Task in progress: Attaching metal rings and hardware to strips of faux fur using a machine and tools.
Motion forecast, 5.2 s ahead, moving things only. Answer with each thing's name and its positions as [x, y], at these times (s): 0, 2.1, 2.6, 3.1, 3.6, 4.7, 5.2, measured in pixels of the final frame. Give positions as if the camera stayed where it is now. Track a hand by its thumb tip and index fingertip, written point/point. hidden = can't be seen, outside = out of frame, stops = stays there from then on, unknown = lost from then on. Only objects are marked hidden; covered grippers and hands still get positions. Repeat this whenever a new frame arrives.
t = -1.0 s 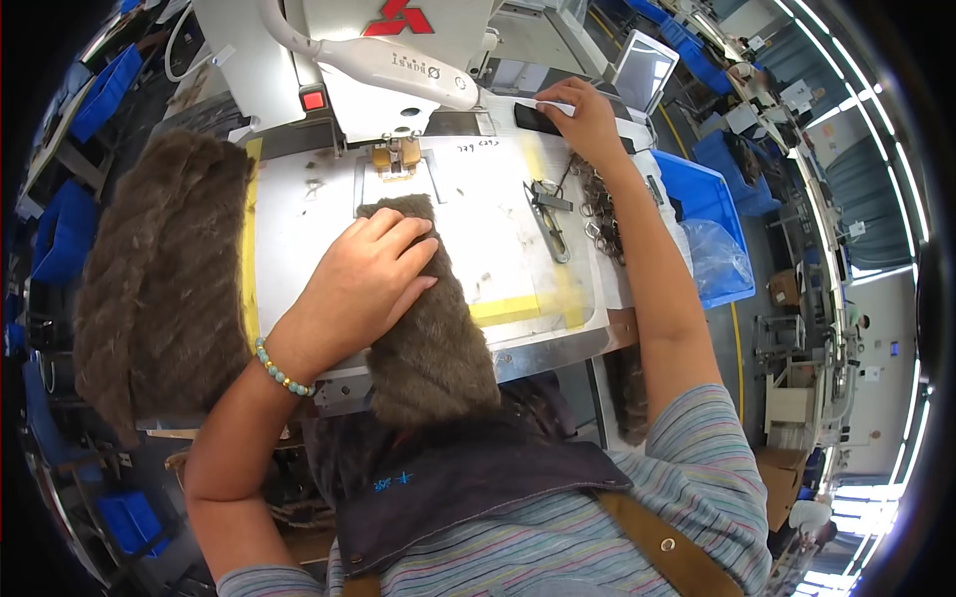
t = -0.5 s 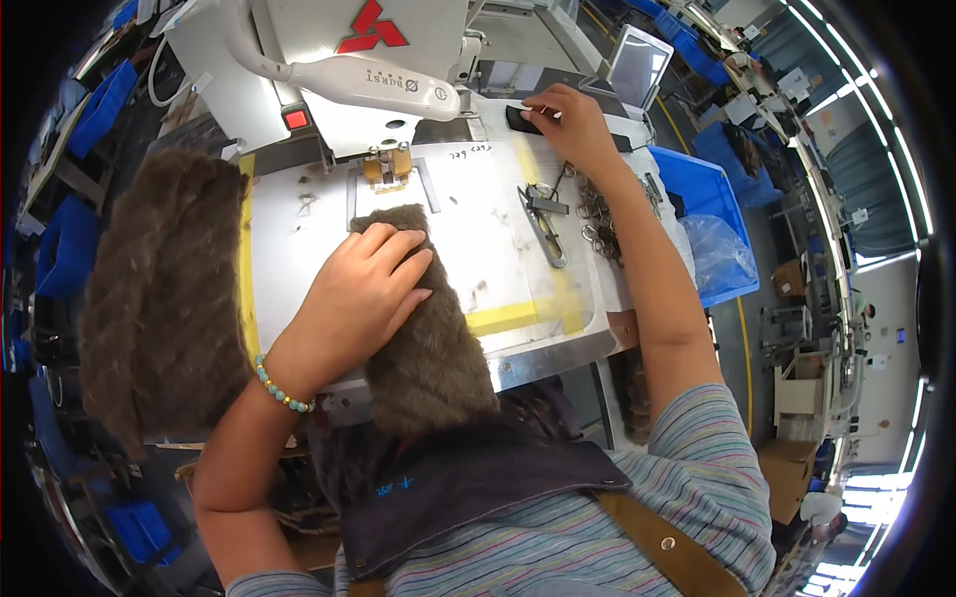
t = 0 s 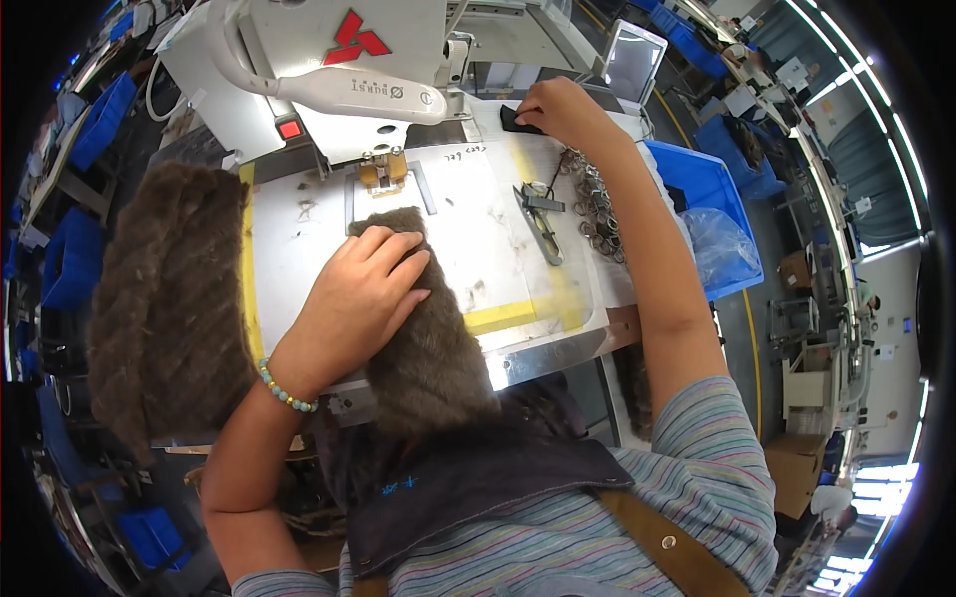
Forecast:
short black fabric tab: hidden [520, 113] [558, 24] [469, 136] [458, 137] [390, 167] [391, 169]
right hand: [522, 117]/[519, 112] [530, 97]/[527, 91] [567, 10]/[565, 10] [498, 144]/[488, 137] [465, 175]/[473, 127] [433, 171]/[408, 150] [425, 165]/[402, 146]

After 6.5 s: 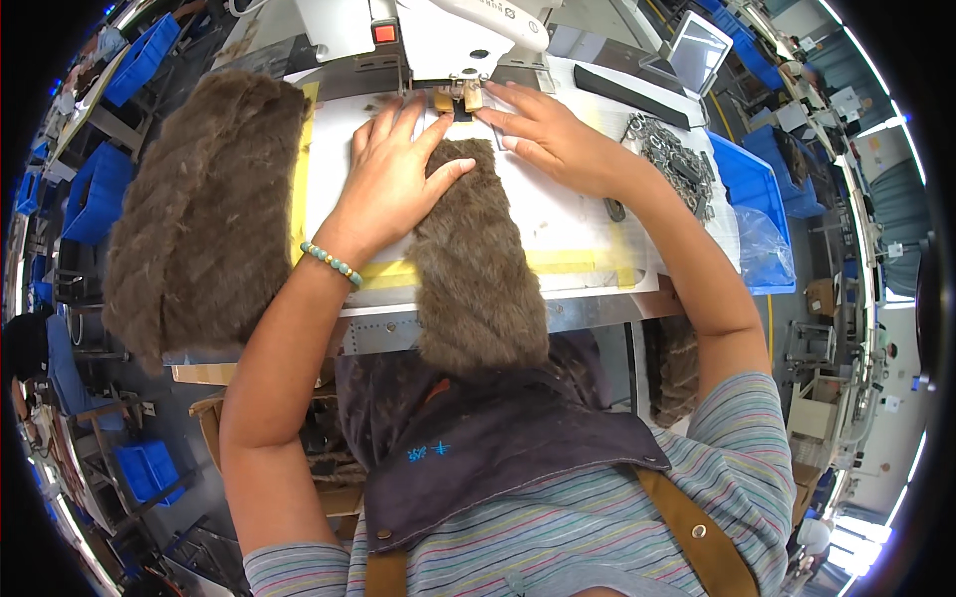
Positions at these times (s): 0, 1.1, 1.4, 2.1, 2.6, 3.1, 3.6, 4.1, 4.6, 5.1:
left hand: [468, 167]/[444, 118] [435, 229]/[428, 204] [426, 231]/[424, 227] [408, 198]/[421, 181] [414, 152]/[417, 148] [417, 145]/[426, 128] [428, 145]/[430, 125] [421, 156]/[433, 137] [419, 160]/[424, 151] [418, 157]/[433, 136]
right hand: [510, 143]/[485, 112] [518, 198]/[515, 181] [509, 211]/[506, 205] [492, 168]/[488, 163] [491, 128]/[491, 124] [492, 120]/[489, 114] [491, 128]/[489, 120] [497, 140]/[487, 126] stops

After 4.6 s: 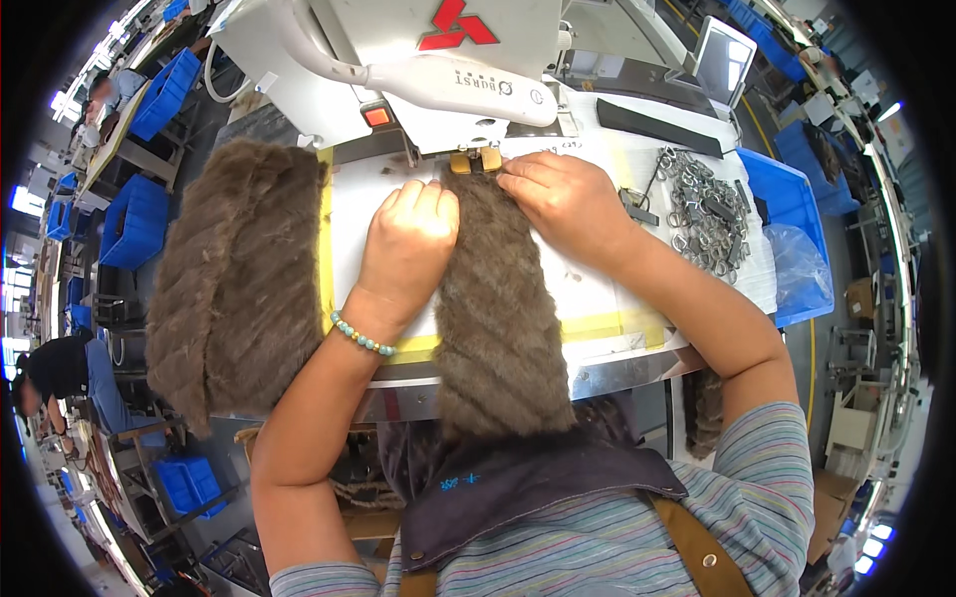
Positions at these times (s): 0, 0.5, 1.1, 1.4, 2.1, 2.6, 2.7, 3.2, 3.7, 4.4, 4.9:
metal D-ring with black loop: hidden hidden hidden hidden hidden hidden [719, 147] [692, 206] [700, 179] [682, 193] [517, 208]
left hand: [441, 223]/[445, 214] [440, 220]/[452, 196] [438, 216]/[444, 200] [443, 216]/[442, 209] [464, 207]/[459, 192] [466, 217]/[462, 203] [470, 218]/[465, 206] [470, 221]/[465, 206] [475, 224]/[469, 208] [478, 222]/[471, 209] [516, 236]/[533, 223]
right hand: [521, 197]/[508, 183] [522, 199]/[512, 185] [519, 193]/[518, 178] [518, 180]/[519, 174] [716, 113]/[707, 104] [683, 184]/[667, 162] [727, 164]/[713, 131] [693, 211]/[689, 204] [699, 191]/[692, 174] [685, 208]/[683, 190] [514, 217]/[521, 204]

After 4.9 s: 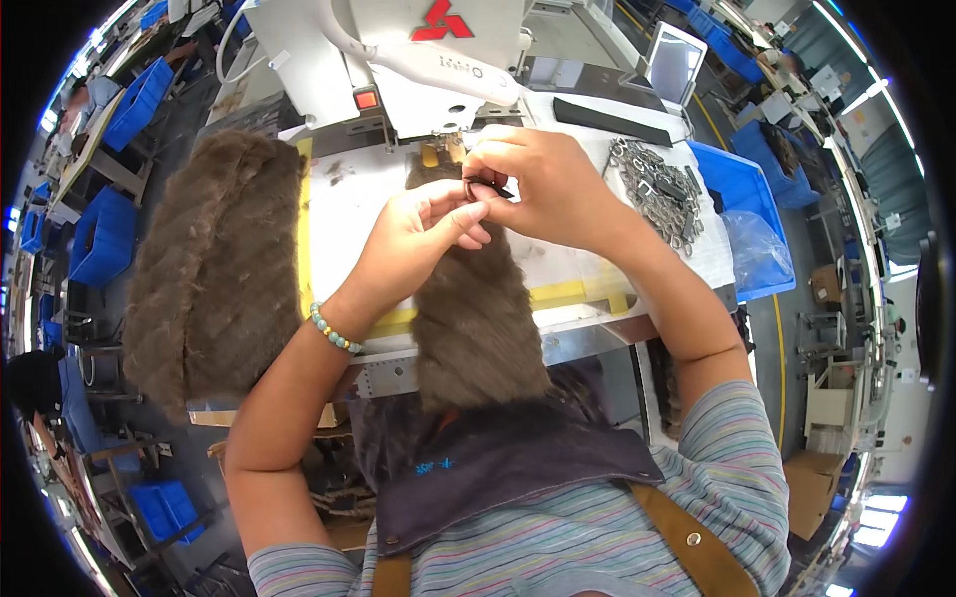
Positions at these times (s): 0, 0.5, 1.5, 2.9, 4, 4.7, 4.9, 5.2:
metal D-ring with black loop: [482, 187] [448, 178] [451, 168] stops
left hand: [483, 210]/[497, 201] [443, 185]/[459, 187] [453, 215]/[450, 174] [452, 222]/[450, 182] stops
right hand: [480, 195]/[486, 183] [481, 181]/[475, 167] [471, 184]/[466, 171] [450, 157]/[446, 149] [477, 198]/[451, 167] stops

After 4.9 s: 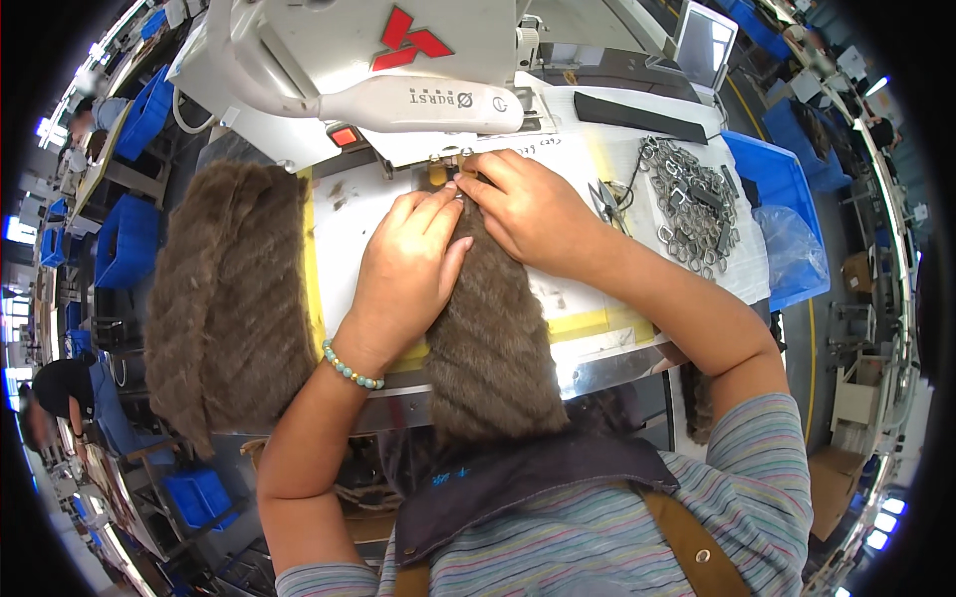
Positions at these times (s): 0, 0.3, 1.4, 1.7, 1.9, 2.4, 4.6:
brown faux fur strip: [491, 313] [495, 312] [487, 313] [489, 312] [493, 307] [501, 325] [717, 361]
metal D-ring with black loop: [454, 181] [457, 182] [457, 185] [467, 199] [475, 209] [496, 239] hidden
left hand: [463, 244]/[461, 203] [465, 242]/[462, 202] [455, 238]/[450, 208] [442, 222]/[426, 210] [443, 215]/[427, 200] [468, 238]/[471, 170] [423, 343]/[452, 314]
right hand: [489, 210]/[463, 179] [487, 209]/[467, 180] [483, 209]/[470, 191] [481, 200]/[477, 192] [480, 198]/[480, 192] [516, 223]/[526, 213] [746, 354]/[761, 364]

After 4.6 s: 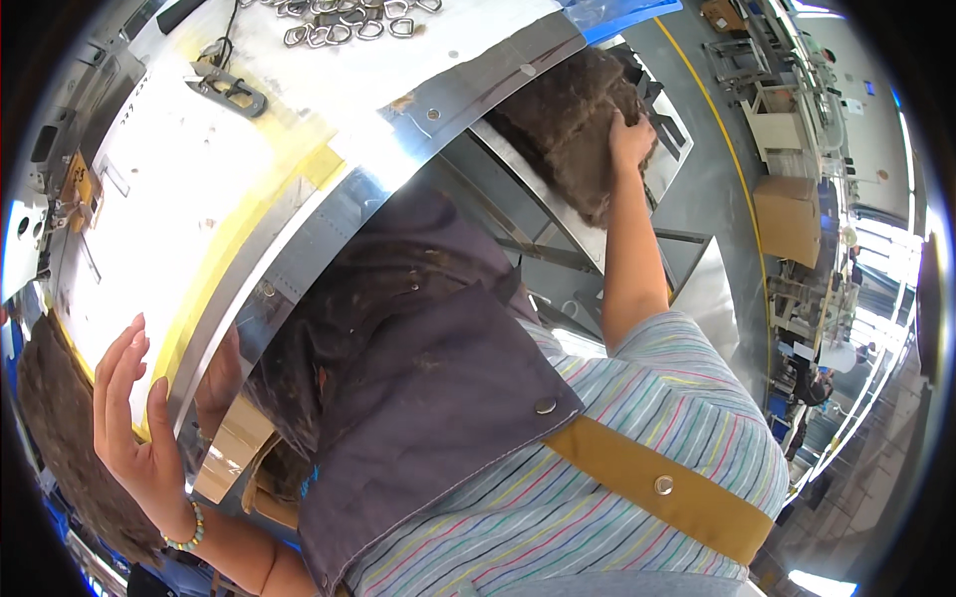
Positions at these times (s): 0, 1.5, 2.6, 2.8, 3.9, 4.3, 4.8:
stack of brown faux fur strips: [565, 137] [590, 128] [585, 130] [585, 126] [611, 131] [597, 132] [584, 139]
left hand: [145, 378]/[141, 334] [175, 373]/[165, 335] [175, 367]/[169, 329] [172, 367]/[161, 334] [558, 112]/[558, 100] [532, 117]/[539, 102] [455, 202]/[457, 185]
right hand: [613, 109]/[640, 113] [531, 140]/[519, 117] [557, 132]/[553, 94] [557, 137]/[558, 90] [580, 149]/[600, 112] [561, 143]/[573, 103] [601, 155]/[612, 135]

